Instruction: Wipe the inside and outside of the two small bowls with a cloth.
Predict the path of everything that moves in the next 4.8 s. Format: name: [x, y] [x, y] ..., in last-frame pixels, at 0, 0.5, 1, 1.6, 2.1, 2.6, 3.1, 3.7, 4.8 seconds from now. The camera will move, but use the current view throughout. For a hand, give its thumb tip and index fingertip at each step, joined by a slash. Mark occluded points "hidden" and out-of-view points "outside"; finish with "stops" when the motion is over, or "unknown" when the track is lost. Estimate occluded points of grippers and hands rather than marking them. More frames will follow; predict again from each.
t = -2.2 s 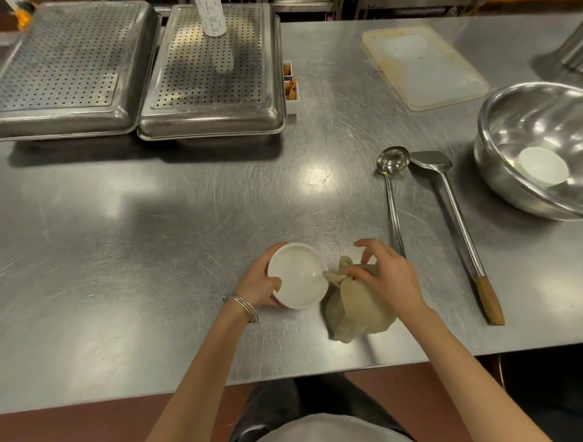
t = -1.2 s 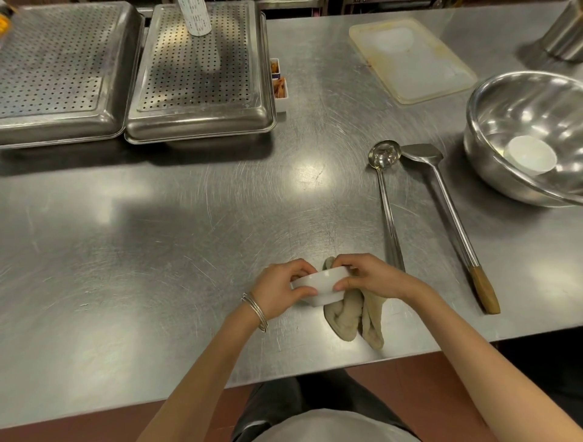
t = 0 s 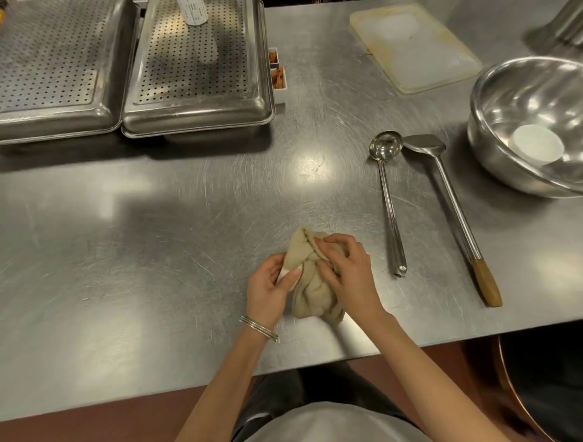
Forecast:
small white bowl: [290, 268] [293, 258] [290, 239] [296, 247] [305, 246] [308, 252] [331, 258] outside outside
beige cleaning cloth: [312, 276] [328, 275] [318, 271] [338, 270] [345, 277] [334, 274] stops
left hand: [299, 270]/[295, 256] [289, 263]/[285, 252] [278, 241]/[279, 232] [288, 254]/[287, 240] [294, 263]/[293, 247] [290, 269]/[287, 246] [307, 266]/[305, 230] [496, 281]/[477, 239] outside/[552, 168]
right hand: [318, 259]/[313, 238] [339, 250]/[329, 226] [329, 272]/[316, 244] [352, 253]/[334, 234] [362, 249]/[349, 227] [330, 258]/[328, 229] [352, 270]/[357, 236] outside outside

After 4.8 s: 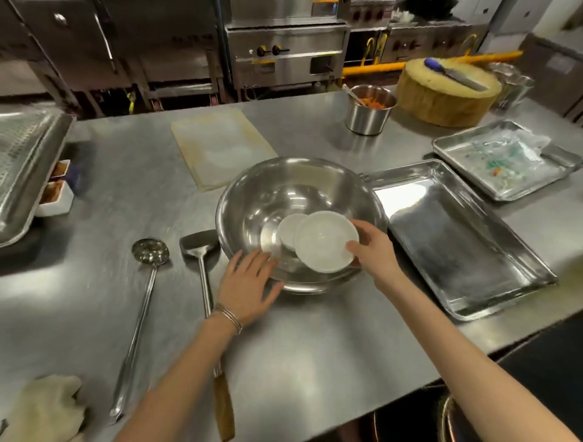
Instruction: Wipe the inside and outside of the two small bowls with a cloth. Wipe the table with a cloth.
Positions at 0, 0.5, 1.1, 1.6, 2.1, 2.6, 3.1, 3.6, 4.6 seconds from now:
small white bowl: [326, 242] [308, 226] [300, 229] [299, 227] [298, 229] [298, 229] [298, 229] [298, 229] hidden
beige cleaning cloth: [44, 412] [44, 412] [44, 412] [44, 412] [44, 412] [44, 412] [44, 412] [28, 430] outside
left hand: [281, 274]/[269, 267] [277, 273]/[273, 267] [277, 271]/[274, 267] [276, 275]/[274, 269] [234, 324]/[234, 299] outside/[70, 414] outside outside outside
right hand: [348, 244]/[345, 220] [324, 228]/[322, 214] [318, 224]/[317, 213] [317, 228]/[321, 216] [296, 277]/[288, 262] [147, 398]/[145, 373] outside/[100, 395] outside/[15, 394] outside

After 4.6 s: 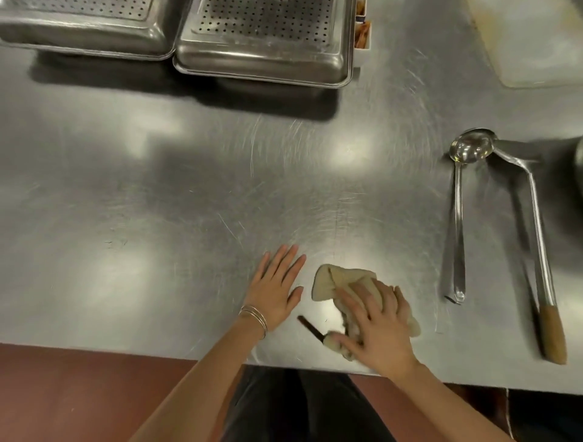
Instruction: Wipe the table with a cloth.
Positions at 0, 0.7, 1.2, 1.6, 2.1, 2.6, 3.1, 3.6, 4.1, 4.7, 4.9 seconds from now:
beige cleaning cloth: [355, 301] [327, 294] [157, 304] [176, 180] [149, 198] [167, 199] [141, 145] [11, 183] outside [14, 287] [68, 198]
left hand: [299, 280]/[298, 255] [213, 305]/[216, 277] [63, 290]/[78, 262] [15, 256]/[25, 230] outside/[14, 230] [20, 226]/[32, 203] [49, 220]/[55, 196] outside/[8, 234] outside outside outside
right hand: [333, 327]/[341, 288] [319, 293]/[324, 269] [127, 302]/[135, 279] [144, 170]/[170, 166] [121, 189]/[131, 166] [143, 183]/[152, 167] [114, 132]/[129, 115] outside outside outside [26, 189]/[49, 180]

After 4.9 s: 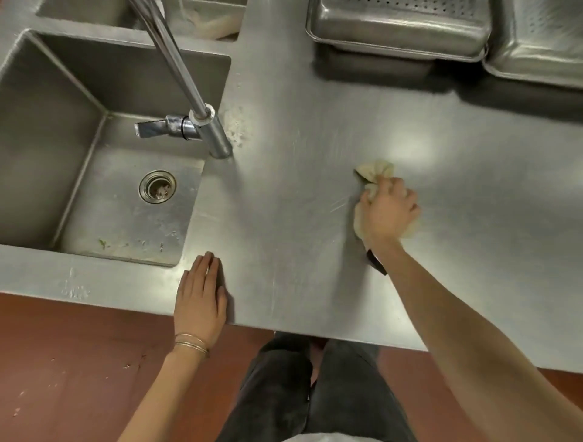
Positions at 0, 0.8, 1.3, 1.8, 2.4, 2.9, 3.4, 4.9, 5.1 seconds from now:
beige cleaning cloth: [375, 200] [411, 257] outside outside [543, 165] outside [559, 253] [475, 301] [521, 229]
left hand: [219, 286]/[215, 260] [354, 239]/[353, 217] [448, 232]/[441, 211] [490, 213]/[475, 188] [493, 213]/[477, 188] [493, 215]/[479, 188] [492, 213]/[479, 186] [430, 232]/[424, 208] [466, 230]/[456, 204]
right hand: [367, 191]/[377, 183] [402, 253]/[414, 235] outside outside [544, 161]/[545, 145] outside [567, 243]/[572, 235] [471, 293]/[465, 279] [519, 224]/[516, 208]

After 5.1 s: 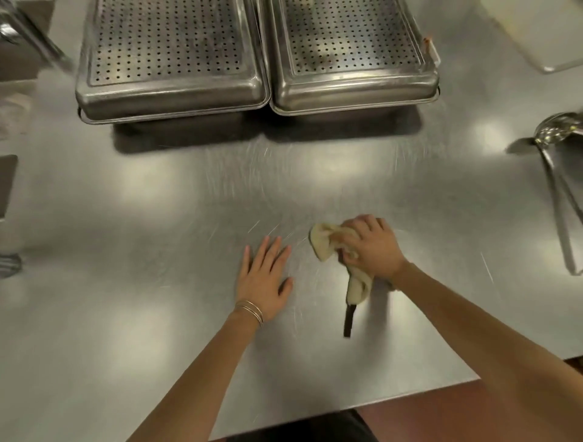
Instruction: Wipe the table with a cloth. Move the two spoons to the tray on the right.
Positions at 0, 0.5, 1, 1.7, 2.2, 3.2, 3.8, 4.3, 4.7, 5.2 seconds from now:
beige cleaning cloth: [351, 255] [341, 170] [352, 173] stops
steel ladle: [560, 182] [560, 182] [560, 182] [560, 182] [560, 182] [560, 182] [560, 182] outside outside outside
left hand: [290, 277]/[283, 248] [298, 275]/[289, 246] [318, 281]/[315, 256] outside/[481, 415] outside outside outside [580, 234]/[570, 207] outside/[572, 209] outside
right hand: [342, 254]/[337, 238] [334, 160]/[341, 150] [404, 290]/[409, 261] outside outside outside outside outside outside outside

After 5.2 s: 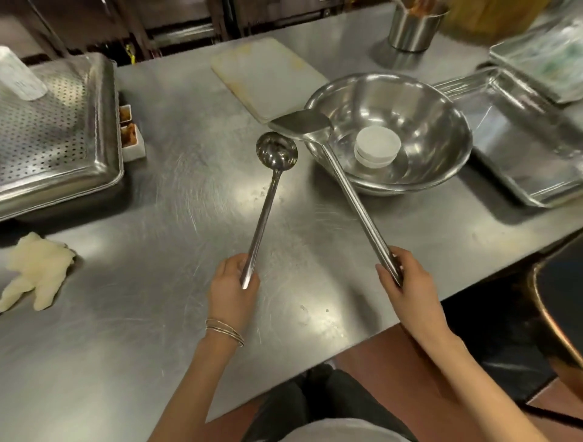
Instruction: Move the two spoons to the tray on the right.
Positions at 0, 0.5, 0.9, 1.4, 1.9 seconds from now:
steel ladle: [266, 210] [375, 208] [478, 207] [545, 144] [515, 117]
steel spatula with wooden handle: [355, 200] [475, 224] outside outside [560, 132]
left hand: [251, 271]/[248, 259] [336, 268]/[338, 252] [449, 261]/[446, 245] [520, 185]/[530, 184] [506, 144]/[508, 144]
right hand: [377, 267]/[383, 249] [478, 309]/[490, 287] outside outside [567, 147]/[566, 146]

